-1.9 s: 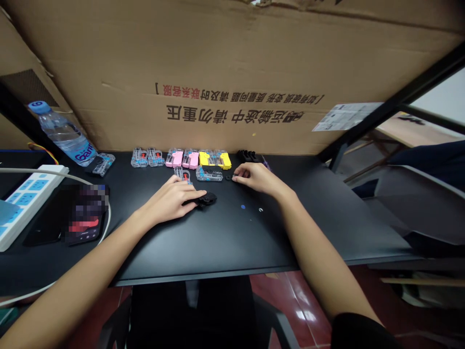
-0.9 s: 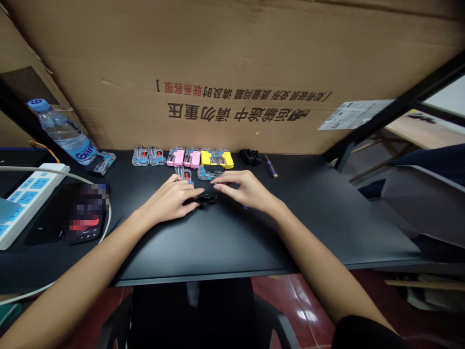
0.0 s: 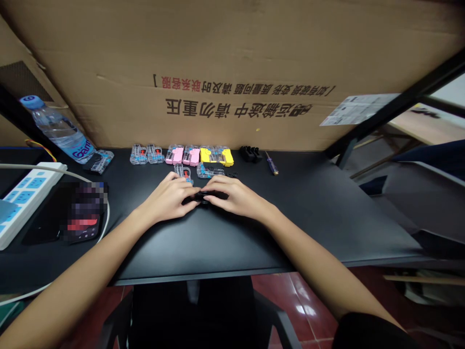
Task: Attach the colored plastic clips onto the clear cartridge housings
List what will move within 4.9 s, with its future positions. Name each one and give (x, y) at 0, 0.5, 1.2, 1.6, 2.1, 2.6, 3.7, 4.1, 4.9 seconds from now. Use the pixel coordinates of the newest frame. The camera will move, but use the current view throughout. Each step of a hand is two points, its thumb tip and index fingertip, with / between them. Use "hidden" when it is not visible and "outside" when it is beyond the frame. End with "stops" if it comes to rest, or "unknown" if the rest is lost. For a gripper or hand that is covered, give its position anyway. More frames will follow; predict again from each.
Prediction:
black plastic clip: (203, 199) (204, 199) (204, 198) (204, 199) (203, 195) (210, 194) (214, 191) (211, 187) (207, 180)
clear cartridge housing: (183, 174) (183, 174) (183, 174) (183, 174) (183, 174) (185, 178) (192, 191) (191, 184) (182, 172)
left hand: (198, 201)/(200, 196) (203, 203)/(199, 200) (202, 203)/(201, 199) (201, 202)/(199, 199) (200, 199)/(197, 196) (184, 178)/(188, 175) (193, 200)/(197, 185) (193, 186)/(196, 181) (189, 170)/(187, 172)
right hand: (207, 197)/(200, 195) (205, 193)/(202, 194) (206, 195)/(200, 196) (205, 195)/(198, 197) (207, 196)/(202, 190) (209, 191)/(204, 184) (211, 197)/(202, 184) (210, 190)/(201, 183) (204, 177)/(203, 179)

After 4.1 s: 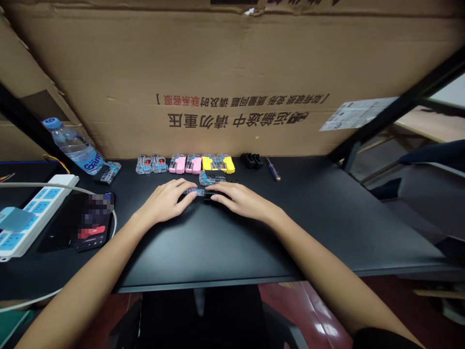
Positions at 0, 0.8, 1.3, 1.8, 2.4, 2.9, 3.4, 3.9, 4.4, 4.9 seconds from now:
black plastic clip: (213, 195) (209, 188) (209, 194) (206, 192) (206, 191) (209, 191) (211, 174) (212, 171) (207, 176) (203, 187)
clear cartridge housing: (194, 192) (185, 180) (194, 181) (196, 182) (197, 183) (197, 185) (194, 172) (194, 168) (195, 172) (194, 180)
left hand: (196, 194)/(199, 189) (191, 178)/(190, 181) (200, 184)/(196, 188) (202, 186)/(198, 187) (202, 187)/(199, 189) (201, 190)/(195, 194) (190, 178)/(191, 176) (192, 180)/(192, 182) (194, 182)/(194, 184) (200, 193)/(199, 186)
right hand: (212, 198)/(203, 191) (205, 185)/(206, 187) (203, 189)/(203, 195) (202, 190)/(202, 194) (201, 189)/(201, 194) (203, 191)/(201, 195) (216, 176)/(214, 175) (215, 177)/(216, 182) (209, 183)/(214, 188) (203, 193)/(205, 195)

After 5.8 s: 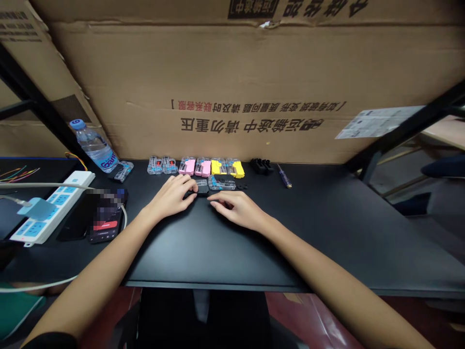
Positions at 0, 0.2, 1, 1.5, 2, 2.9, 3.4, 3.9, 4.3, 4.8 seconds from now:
clear cartridge housing: (169, 166) (169, 166) (167, 165) (178, 186) (193, 213) (192, 203) (192, 203) (192, 203) (192, 203) hidden
black plastic clip: (257, 166) (257, 166) (257, 166) (257, 166) (263, 169) (209, 198) (205, 197) (198, 189) (198, 189) (205, 191)
left hand: (195, 194)/(194, 194) (192, 189)/(194, 189) (175, 183)/(177, 172) (181, 183)/(178, 184) (200, 200)/(195, 207) (209, 202)/(208, 197) (207, 195)/(202, 192) (203, 187)/(199, 182) (204, 188)/(205, 177) (212, 199)/(210, 181)
right hand: (212, 204)/(206, 201) (212, 203)/(206, 203) (212, 204)/(206, 205) (243, 173)/(239, 173) (257, 171)/(258, 169) (215, 201)/(215, 197) (246, 188)/(244, 184) (250, 188)/(247, 186) (247, 175)/(242, 173) (213, 195)/(214, 193)

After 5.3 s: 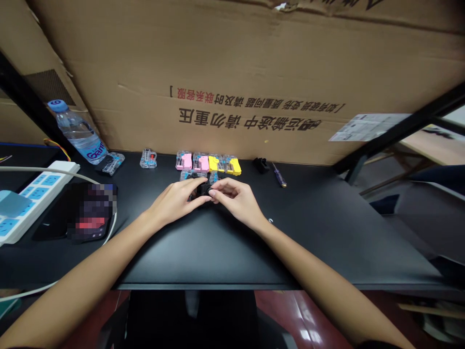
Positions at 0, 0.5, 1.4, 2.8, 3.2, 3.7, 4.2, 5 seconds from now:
clear cartridge housing: hidden hidden hidden hidden hidden (189, 198) (194, 203) (196, 210)
black plastic clip: (203, 190) (205, 193) (199, 199) (203, 201) (204, 202) (206, 195) (219, 202) (221, 199)
left hand: (209, 198)/(209, 181) (209, 201)/(213, 184) (198, 198)/(205, 195) (197, 203)/(203, 196) (200, 207)/(209, 194) (204, 197)/(202, 183) (194, 194)/(193, 197) (200, 228)/(203, 208)
right hand: (208, 192)/(213, 190) (206, 194)/(213, 202) (244, 186)/(245, 183) (212, 199)/(204, 199) (210, 202)/(206, 200) (216, 193)/(210, 191) (219, 189)/(212, 190) (222, 201)/(211, 193)

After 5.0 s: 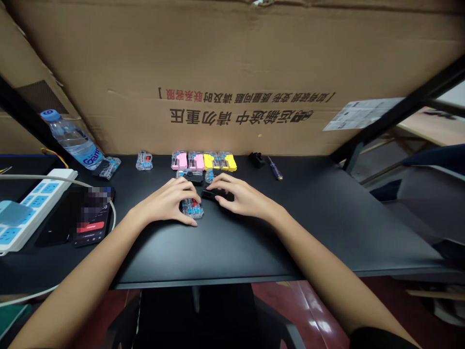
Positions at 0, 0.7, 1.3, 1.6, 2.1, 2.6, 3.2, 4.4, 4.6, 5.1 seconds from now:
clear cartridge housing: (192, 207) (193, 197) (194, 179) (198, 178) (197, 179) (198, 183) (200, 184) (195, 167) (199, 176) (198, 163)
black plastic clip: (216, 195) (218, 195) (219, 185) (216, 186) (215, 194) (213, 196) (214, 194) (214, 171) (208, 180) (214, 168)
left hand: (197, 225)/(199, 205) (200, 205)/(202, 194) (192, 178)/(194, 169) (198, 183)/(198, 168) (203, 184)/(199, 168) (203, 191)/(199, 170) (206, 196)/(202, 173) (194, 176)/(190, 179) (200, 186)/(193, 189) (194, 177)/(190, 183)
right hand: (217, 197)/(206, 191) (216, 200)/(205, 191) (220, 180)/(206, 175) (211, 182)/(209, 184) (207, 181)/(205, 189) (206, 183)/(206, 193) (207, 181)/(208, 192) (216, 172)/(218, 180) (205, 186)/(217, 194) (214, 177)/(224, 189)

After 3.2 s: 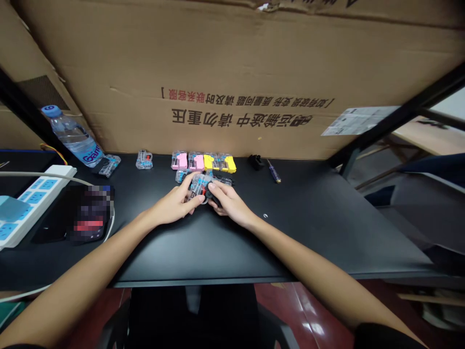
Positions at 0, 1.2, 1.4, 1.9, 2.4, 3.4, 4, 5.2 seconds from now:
clear cartridge housing: (200, 185) (196, 168) (199, 177) (199, 164) (199, 166) (223, 162) (218, 162) (218, 162)
clear cartridge housing: (145, 160) (145, 160) (145, 160) (145, 160) (145, 160) (142, 159) hidden (186, 199)
black plastic clip: (214, 195) (214, 173) (208, 181) (215, 169) (210, 171) (231, 164) (225, 166) (225, 166)
left hand: (206, 197)/(202, 174) (194, 176)/(190, 180) (200, 187)/(193, 189) (195, 178)/(190, 183) (198, 182)/(190, 188) (163, 174)/(160, 161) (168, 179)/(163, 183) (191, 187)/(193, 187)
right hand: (207, 182)/(208, 193) (216, 174)/(218, 181) (205, 187)/(216, 195) (215, 178)/(224, 191) (212, 181)/(228, 194) (233, 164)/(232, 174) (243, 159)/(241, 170) (248, 163)/(252, 159)

